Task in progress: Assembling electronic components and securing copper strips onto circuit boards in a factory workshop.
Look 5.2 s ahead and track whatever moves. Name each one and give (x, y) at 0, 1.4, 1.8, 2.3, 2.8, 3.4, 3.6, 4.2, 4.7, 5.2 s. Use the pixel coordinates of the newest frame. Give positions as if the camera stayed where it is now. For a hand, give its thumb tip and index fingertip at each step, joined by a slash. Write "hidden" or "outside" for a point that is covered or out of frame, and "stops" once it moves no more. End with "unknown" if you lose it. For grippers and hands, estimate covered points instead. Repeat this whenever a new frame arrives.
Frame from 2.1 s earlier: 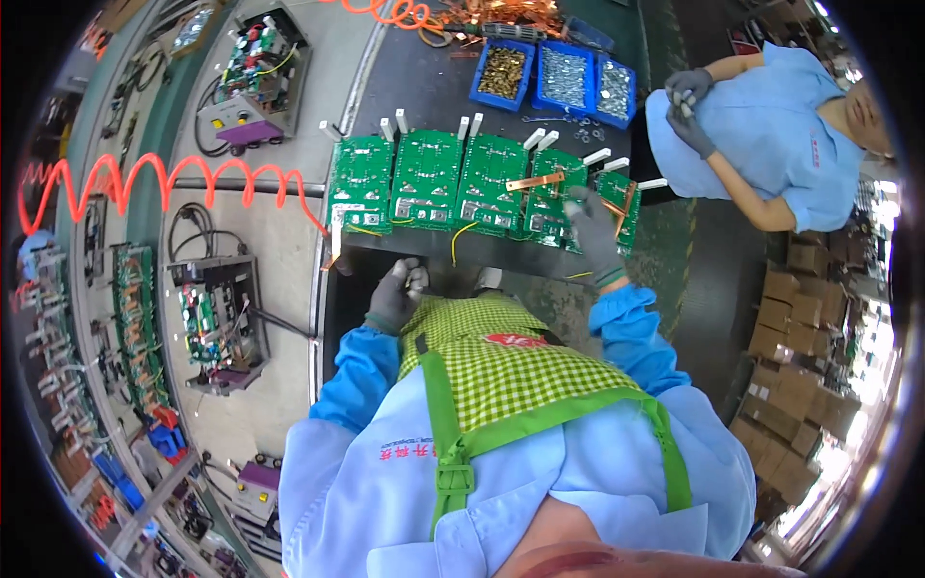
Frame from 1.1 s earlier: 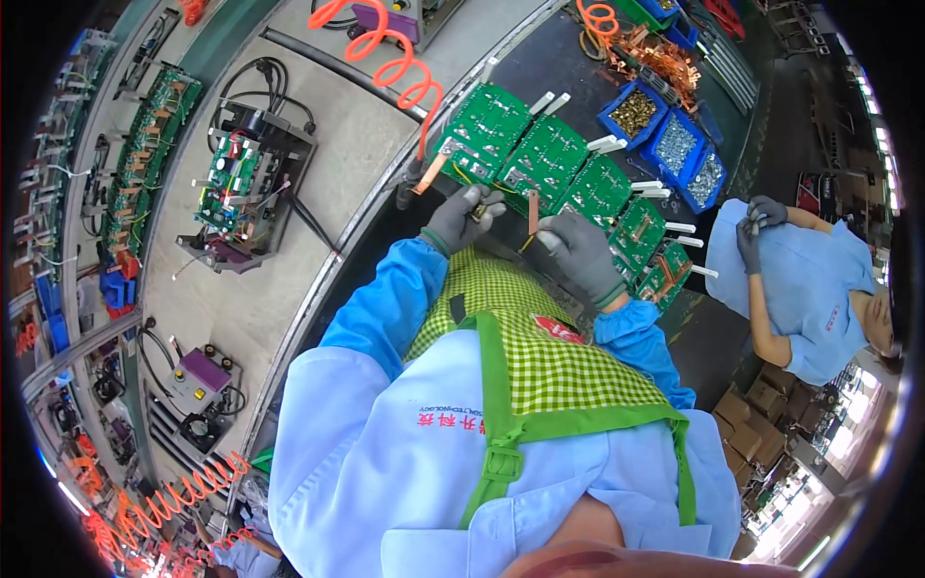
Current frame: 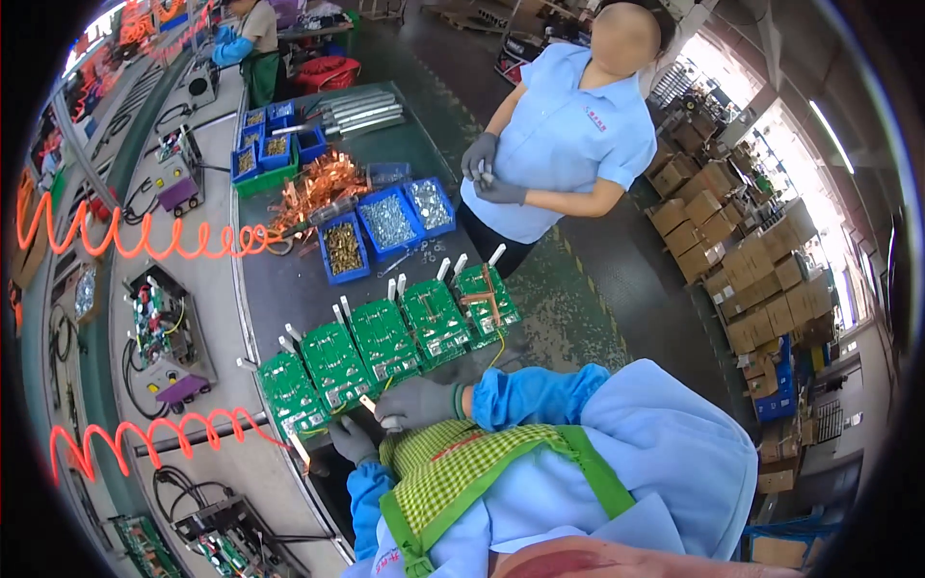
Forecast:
bent copper strip: (371, 407) (361, 406) (347, 416) (337, 414) (332, 417) (332, 420) (334, 418) (335, 435) (334, 451) (331, 455)
left hand: (342, 416)/(333, 415) (338, 408)/(339, 404) (328, 409)/(327, 404) (327, 413)/(329, 405) (329, 407)/(333, 401) (324, 407)/(333, 410) (327, 409)/(333, 410) (324, 424)/(326, 421) (314, 439)/(317, 435) (312, 440)/(315, 438)
right hand: (389, 426)/(385, 420) (373, 400)/(375, 396) (366, 416)/(363, 409) (357, 426)/(349, 423) (351, 433)/(347, 428) (348, 375)/(337, 378) (343, 383)/(332, 383) (433, 223)/(428, 224) (446, 202)/(446, 199) (440, 206)/(434, 206)

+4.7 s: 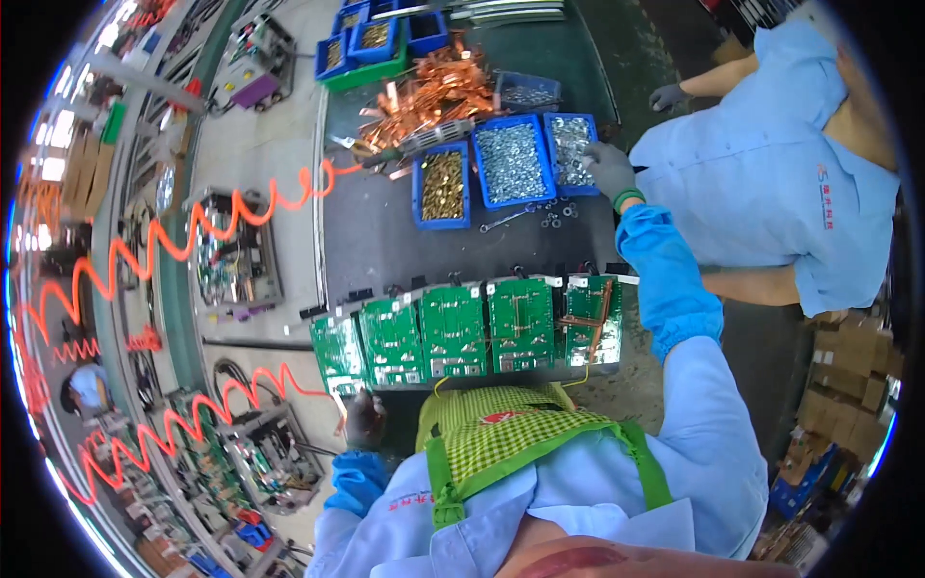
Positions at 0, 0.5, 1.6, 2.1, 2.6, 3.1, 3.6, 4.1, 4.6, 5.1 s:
bent copper strip: (376, 407) (374, 409) (354, 420) (354, 421) (363, 410) (371, 399) (370, 409) (362, 416) stops
left hand: (359, 395)/(363, 391) (355, 397)/(360, 395) (375, 381)/(383, 380) (376, 380)/(385, 376) (384, 377)/(389, 371) (373, 371)/(378, 365) (375, 379)/(378, 381) (381, 388)/(381, 390) (377, 384)/(380, 385) (373, 391)/(386, 387)
right hand: (584, 159)/(585, 153) (576, 156)/(569, 152) (370, 383)/(365, 378) (369, 374)/(362, 366) (377, 382)/(381, 376) (375, 373)/(369, 365) (372, 371)/(367, 361) (372, 378)/(365, 367) (369, 384)/(368, 371) (476, 380)/(477, 363)

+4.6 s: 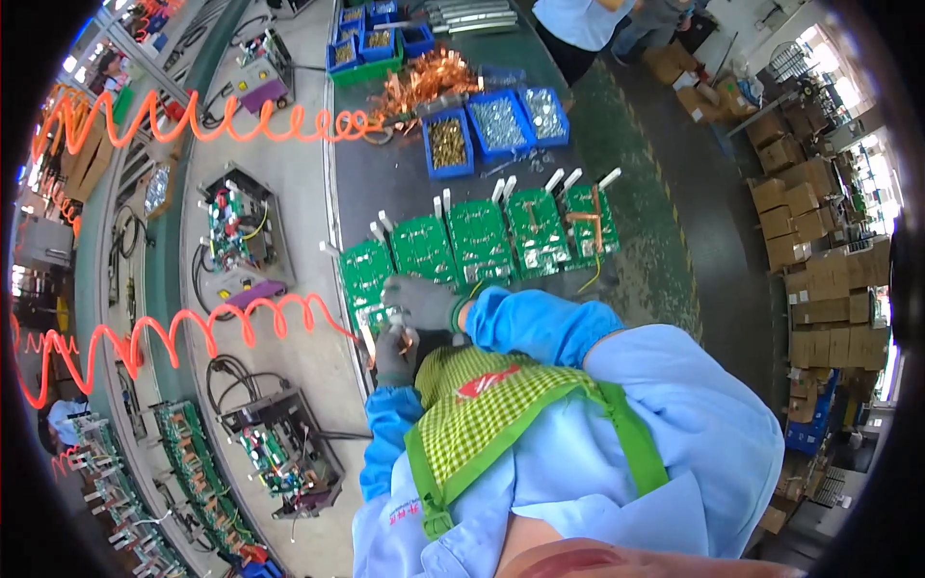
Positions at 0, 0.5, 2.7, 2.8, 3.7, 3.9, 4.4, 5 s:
bent copper strip: (532, 220) (532, 220) (440, 306) (440, 306) (436, 312) stops
left hand: (401, 330)/(405, 331) (397, 343)/(409, 338) (426, 300)/(434, 298) (427, 299)/(434, 298) (426, 301)/(435, 299) (422, 307)/(429, 305) (405, 325)/(411, 320) (402, 335)/(408, 334)
right hand: (399, 318)/(396, 307) (512, 272)/(510, 257) (441, 309)/(445, 316) (442, 310)/(445, 317) (446, 321)/(454, 326) (507, 241)/(491, 237) (555, 124)/(552, 117) (526, 113)/(522, 108)

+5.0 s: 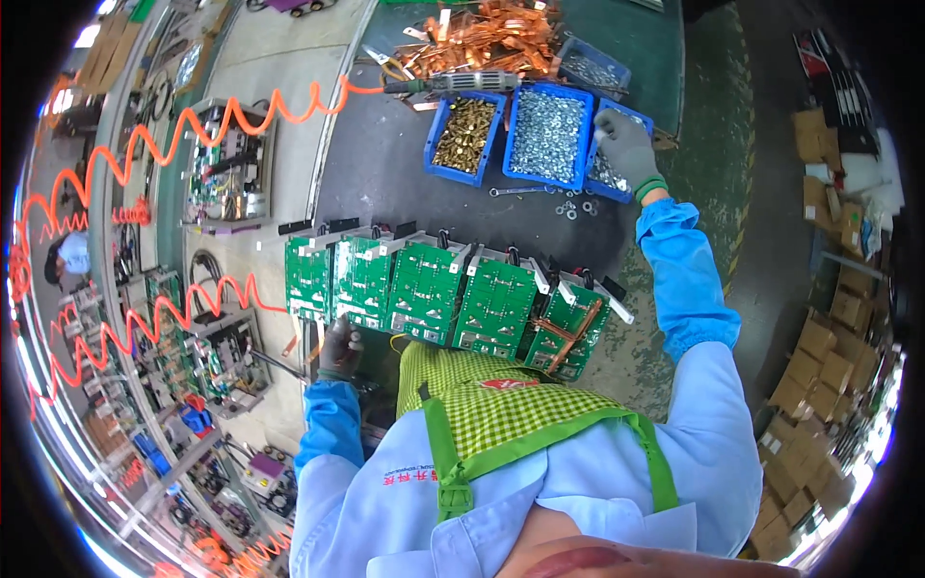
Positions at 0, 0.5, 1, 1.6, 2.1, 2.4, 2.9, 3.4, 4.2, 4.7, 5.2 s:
bent copper strip: (348, 340) (347, 337) (350, 327) (358, 327) stops
left hand: (336, 322)/(345, 320) (343, 318)/(352, 314) (352, 311)/(362, 309) (363, 307)/(372, 303) (365, 306)/(374, 303) stops
right hand: (599, 134)/(598, 124) (558, 135)/(554, 131) (363, 275)/(356, 263) (352, 299)/(350, 292) (360, 311)/(358, 304) (362, 303)/(361, 296) stops

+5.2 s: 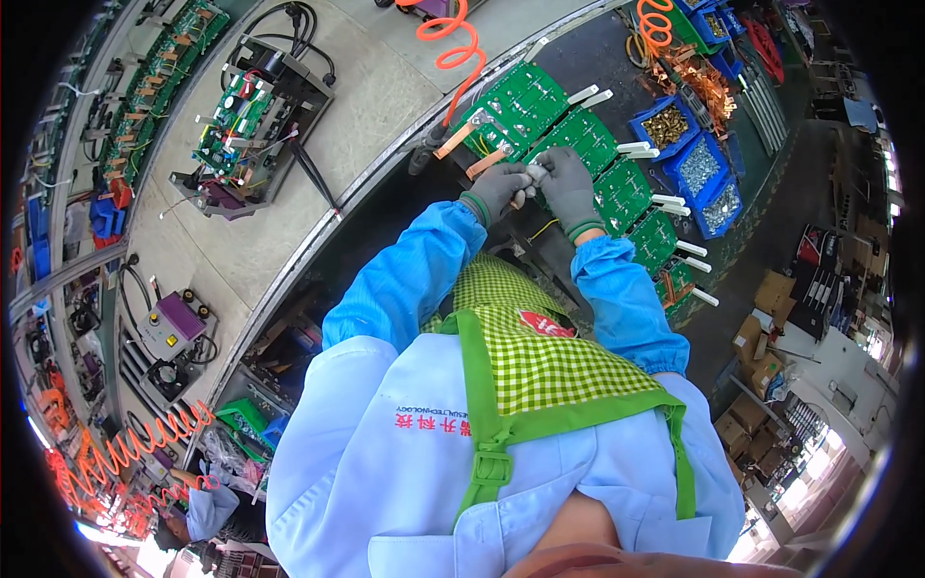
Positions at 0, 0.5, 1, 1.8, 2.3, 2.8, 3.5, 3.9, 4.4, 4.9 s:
bent copper strip: hidden hidden hidden (673, 301) (673, 301) (667, 298) (660, 295) (638, 248) (612, 203) (604, 217)
left hand: (529, 178)/(536, 179) (528, 178)/(537, 179) (528, 178)/(538, 179) (512, 172)/(518, 169) (506, 167)/(513, 163) (489, 234)/(492, 217) (525, 212)/(532, 205) (527, 193)/(532, 188) (540, 190)/(547, 193) (538, 188)/(544, 192)
right hand: (534, 169)/(541, 164) (539, 174)/(542, 164) (535, 178)/(545, 164) (523, 174)/(525, 158) (518, 177)/(529, 159) (654, 277)/(659, 265) (678, 283)/(684, 278) (666, 244)/(664, 230) (624, 235)/(623, 224) (629, 222)/(623, 217)

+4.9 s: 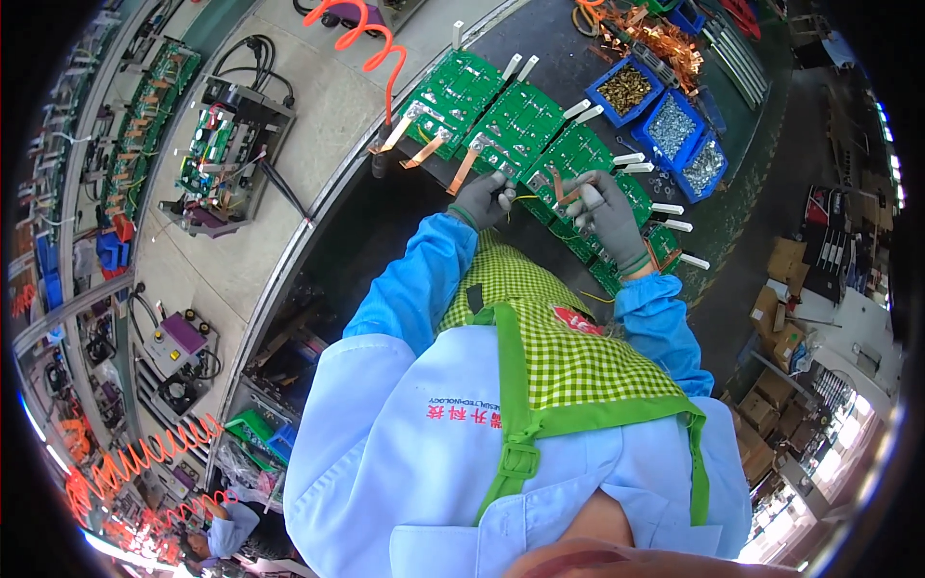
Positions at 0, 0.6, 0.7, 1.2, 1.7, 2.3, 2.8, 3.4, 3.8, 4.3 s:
bent copper strip: (559, 188) (529, 216) (516, 203) (508, 191) (481, 198) (473, 201) (467, 203) hidden hidden hidden
left hand: (498, 172)/(505, 176) (494, 180)/(509, 185) (495, 176)/(511, 181) (505, 172)/(516, 183) (496, 182)/(495, 186) (470, 183)/(472, 196) (471, 184)/(474, 189) (474, 183)/(478, 190) (480, 181)/(483, 187) (483, 177)/(484, 183)
right hand: (585, 189)/(580, 185) (530, 205)/(516, 214) (518, 195)/(506, 207) (510, 183)/(499, 201) (626, 213)/(612, 199) (689, 167)/(696, 160) (698, 171)/(702, 162) (679, 135)/(678, 132) (658, 140)/(654, 136) (654, 136)/(651, 138)

